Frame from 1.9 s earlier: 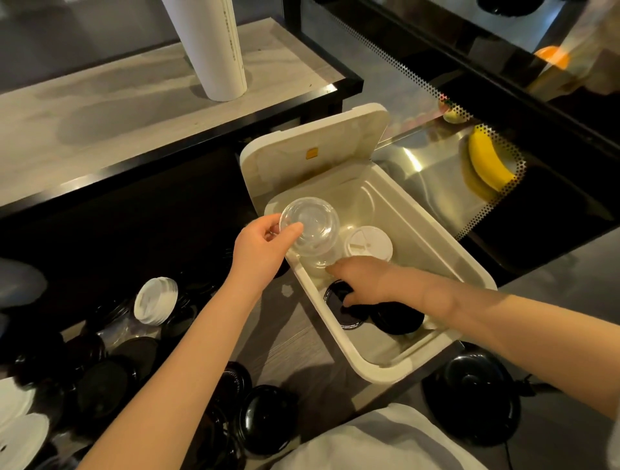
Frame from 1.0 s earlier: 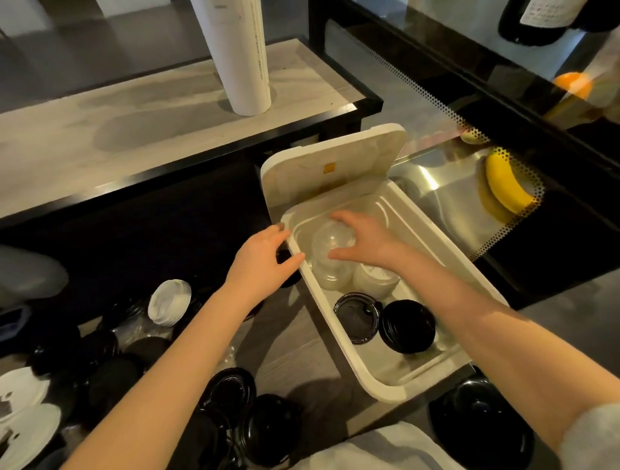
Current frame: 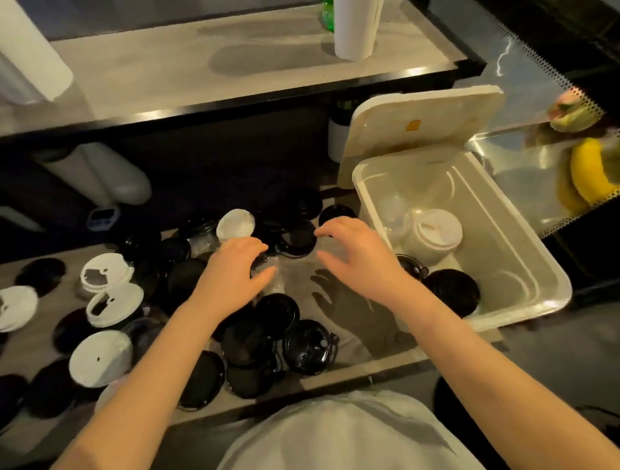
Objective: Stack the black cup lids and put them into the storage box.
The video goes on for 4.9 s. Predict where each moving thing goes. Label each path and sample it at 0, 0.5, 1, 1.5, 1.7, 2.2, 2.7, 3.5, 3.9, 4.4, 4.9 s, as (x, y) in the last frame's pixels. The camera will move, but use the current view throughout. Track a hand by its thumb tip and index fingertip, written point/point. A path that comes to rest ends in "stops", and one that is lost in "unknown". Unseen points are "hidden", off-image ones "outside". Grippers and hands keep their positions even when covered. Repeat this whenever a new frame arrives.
stack of black cup lids: (246, 341) (239, 345) (238, 332) (240, 320) (230, 324) (171, 341) (167, 351) (125, 362) (86, 378) (99, 365) (84, 365)
black cup lid: (308, 347) (301, 349) (311, 310) (263, 308) hidden hidden hidden hidden hidden hidden hidden
black cup lid: (252, 373) (252, 373) (252, 373) (252, 373) (252, 373) (246, 372) (245, 350) (168, 345) hidden hidden hidden
black cup lid: (201, 380) (201, 380) (201, 380) (201, 380) (201, 380) (201, 380) (201, 380) (201, 380) (184, 385) (154, 356) (128, 351)
left hand: (275, 266)/(267, 244) (257, 358)/(238, 311) (261, 347)/(236, 297) (262, 340)/(235, 282) (225, 317)/(222, 290) (183, 340)/(174, 335) (179, 346)/(173, 339) (146, 365)/(131, 350) (113, 380)/(93, 369) (131, 364)/(118, 347) (115, 377)/(124, 341)
right hand: (318, 251)/(313, 230) (302, 396)/(285, 331) (302, 319)/(301, 311) (253, 309)/(258, 296) (250, 307)/(240, 299) (243, 374)/(237, 331) (224, 380)/(234, 320) (171, 381)/(171, 318) (181, 412)/(177, 356) (135, 388)/(162, 319) (120, 385)/(136, 318)

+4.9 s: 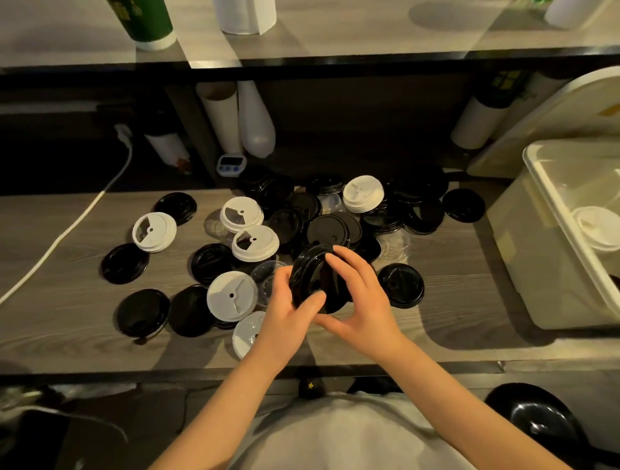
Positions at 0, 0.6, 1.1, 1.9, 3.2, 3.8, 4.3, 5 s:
stack of black cup lids: (319, 278) (292, 249) (238, 247) (289, 244) (317, 258) (400, 243) (570, 202) outside
black cup lid: (327, 232) (327, 232) (321, 234) (312, 238) hidden hidden hidden hidden
glossy black cup lid: (401, 286) (400, 282) (399, 280) (399, 280) (397, 283) (481, 243) outside outside
left hand: (325, 298)/(315, 270) (289, 256)/(280, 238) (237, 253)/(221, 239) (287, 248)/(282, 230) (315, 257)/(304, 240) (395, 234)/(382, 219) (568, 189)/(550, 176) outside/(594, 173)
right hand: (308, 310)/(327, 251) (396, 286)/(393, 270) (319, 261)/(317, 212) (299, 262)/(311, 208) (381, 300)/(405, 262) (453, 257)/(482, 217) outside (614, 309)/(597, 271)

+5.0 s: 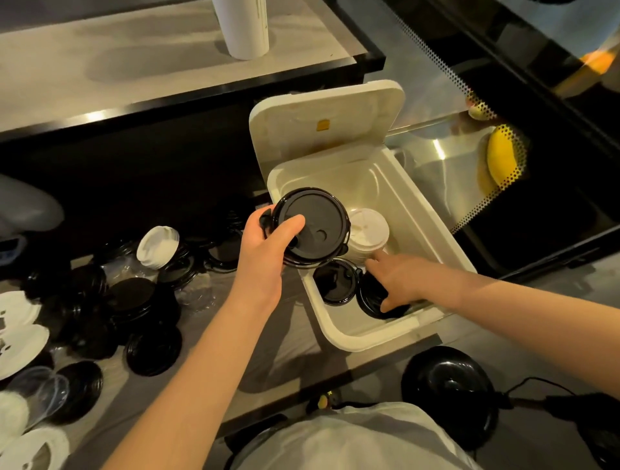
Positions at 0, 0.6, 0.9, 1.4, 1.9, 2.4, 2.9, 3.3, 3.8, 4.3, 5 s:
stack of black cup lids: (310, 227) (314, 231) (311, 231) (329, 227) (349, 241) (364, 259) (338, 274) (332, 271) (333, 273) (334, 275) (340, 281)
left hand: (299, 216)/(287, 202) (305, 221)/(292, 208) (303, 221)/(289, 209) (321, 221)/(311, 199) (344, 234)/(331, 201) (319, 241)/(319, 211) (322, 272)/(316, 233) (322, 271)/(315, 238) (323, 271)/(315, 241) (330, 269)/(327, 245) (345, 271)/(345, 274)
right hand: (381, 309)/(371, 271) (383, 312)/(359, 270) (383, 318)/(376, 275) (364, 201)/(357, 174) (361, 241)/(350, 215) (365, 259)/(364, 234) (333, 275)/(325, 252) (335, 266)/(326, 244) (344, 266)/(357, 270) (349, 284)/(359, 267) (377, 283)/(387, 280)

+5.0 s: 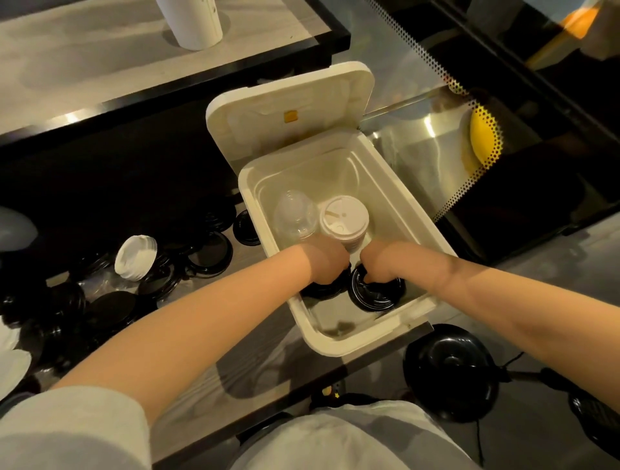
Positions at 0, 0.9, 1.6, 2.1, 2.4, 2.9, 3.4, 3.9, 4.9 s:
stack of black cup lids: (325, 278) (311, 273) stops
black cup lid with tab: hidden hidden (192, 260) (207, 262) (222, 283) (165, 293) (96, 288) (108, 296) (84, 297)
black cup lid: hidden hidden hidden hidden (204, 291) (200, 285) (196, 278) (182, 270) hidden
black cup lid with tab: hidden hidden (74, 272) (74, 272) (74, 272) (74, 272) (74, 272) (74, 272) (155, 260)
white cup lid: (136, 257) (136, 257) (136, 257) (140, 262) (146, 280) stops
left hand: (330, 267)/(331, 269) (240, 238)/(243, 215) (103, 302)/(103, 281) (148, 293)/(137, 259) (150, 310)/(146, 279) (154, 288)/(153, 297) (85, 287)/(89, 285) (99, 292)/(98, 289) (77, 298)/(71, 288)
right hand: (364, 277)/(373, 272) (288, 242)/(295, 211) (182, 274)/(204, 246) (195, 278)/(218, 238) (208, 303)/(230, 262) (158, 325)/(170, 265) (184, 295)/(215, 253) (163, 293)/(193, 243) (180, 277)/(185, 231)

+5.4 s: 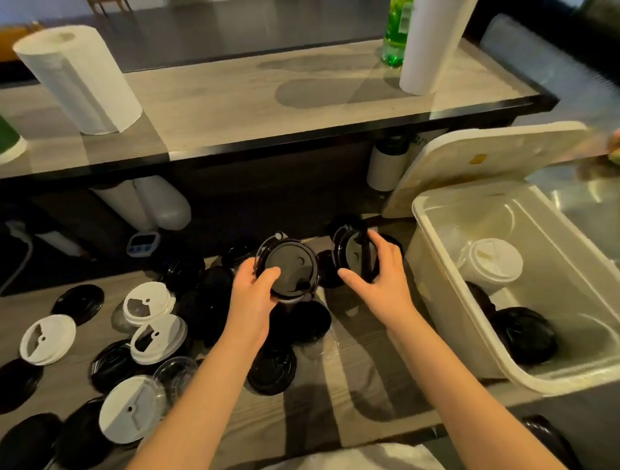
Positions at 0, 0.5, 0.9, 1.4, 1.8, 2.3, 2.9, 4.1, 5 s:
black cup lid with tab: (288, 269) (434, 244) (473, 246) (477, 258) (491, 262) (534, 272) (485, 300) (501, 323) hidden
black cup lid with tab: (356, 254) (547, 241) (493, 290) (474, 306) (495, 310) (495, 310) hidden hidden hidden
left hand: (277, 266)/(276, 252) (401, 240)/(405, 227) (433, 247)/(433, 231) (435, 259)/(436, 243) (449, 259)/(446, 243) (500, 263)/(480, 233) (473, 281)/(456, 251) (394, 297)/(382, 266) (173, 314)/(155, 292)
right hand: (338, 268)/(367, 227) (508, 258)/(530, 217) (484, 312)/(472, 280) (482, 322)/(459, 292) (485, 282)/(474, 265) (520, 268)/(511, 241) (479, 291)/(489, 274) (468, 273)/(469, 254) (294, 296)/(275, 259)

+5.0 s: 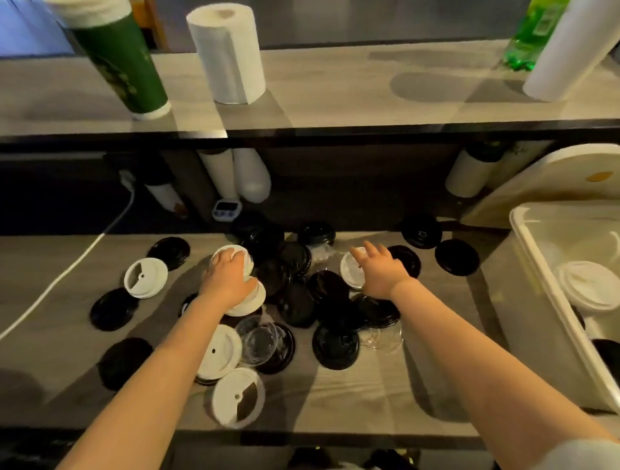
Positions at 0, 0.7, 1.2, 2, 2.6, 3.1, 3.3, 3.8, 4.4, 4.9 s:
white cup lid: (356, 267) (354, 251) (296, 238) (257, 292) (262, 307) (297, 323) (292, 331) (295, 338) (284, 339) (292, 325)
white cup lid: (232, 262) (233, 260) (236, 249) (243, 301) hidden hidden hidden hidden hidden hidden
translucent white cup lid: (238, 397) (238, 397) (238, 397) (238, 397) (238, 397) (238, 397) (237, 398) (240, 392) (269, 342) (293, 324)
left hand: (256, 277)/(240, 254) (247, 269)/(228, 243) (255, 263)/(222, 226) (221, 285)/(234, 273) (239, 301)/(236, 276) (231, 362)/(226, 354) (239, 407)/(220, 386) (252, 413)/(227, 368) (278, 372)/(243, 309) (269, 350)/(243, 302)
right hand: (366, 283)/(352, 245) (346, 268)/(362, 231) (286, 258)/(306, 214) (246, 323)/(253, 264) (268, 301)/(276, 270) (296, 319)/(301, 312) (295, 327)/(297, 321) (296, 335)/(299, 328) (287, 322)/(278, 329) (295, 317)/(294, 310)

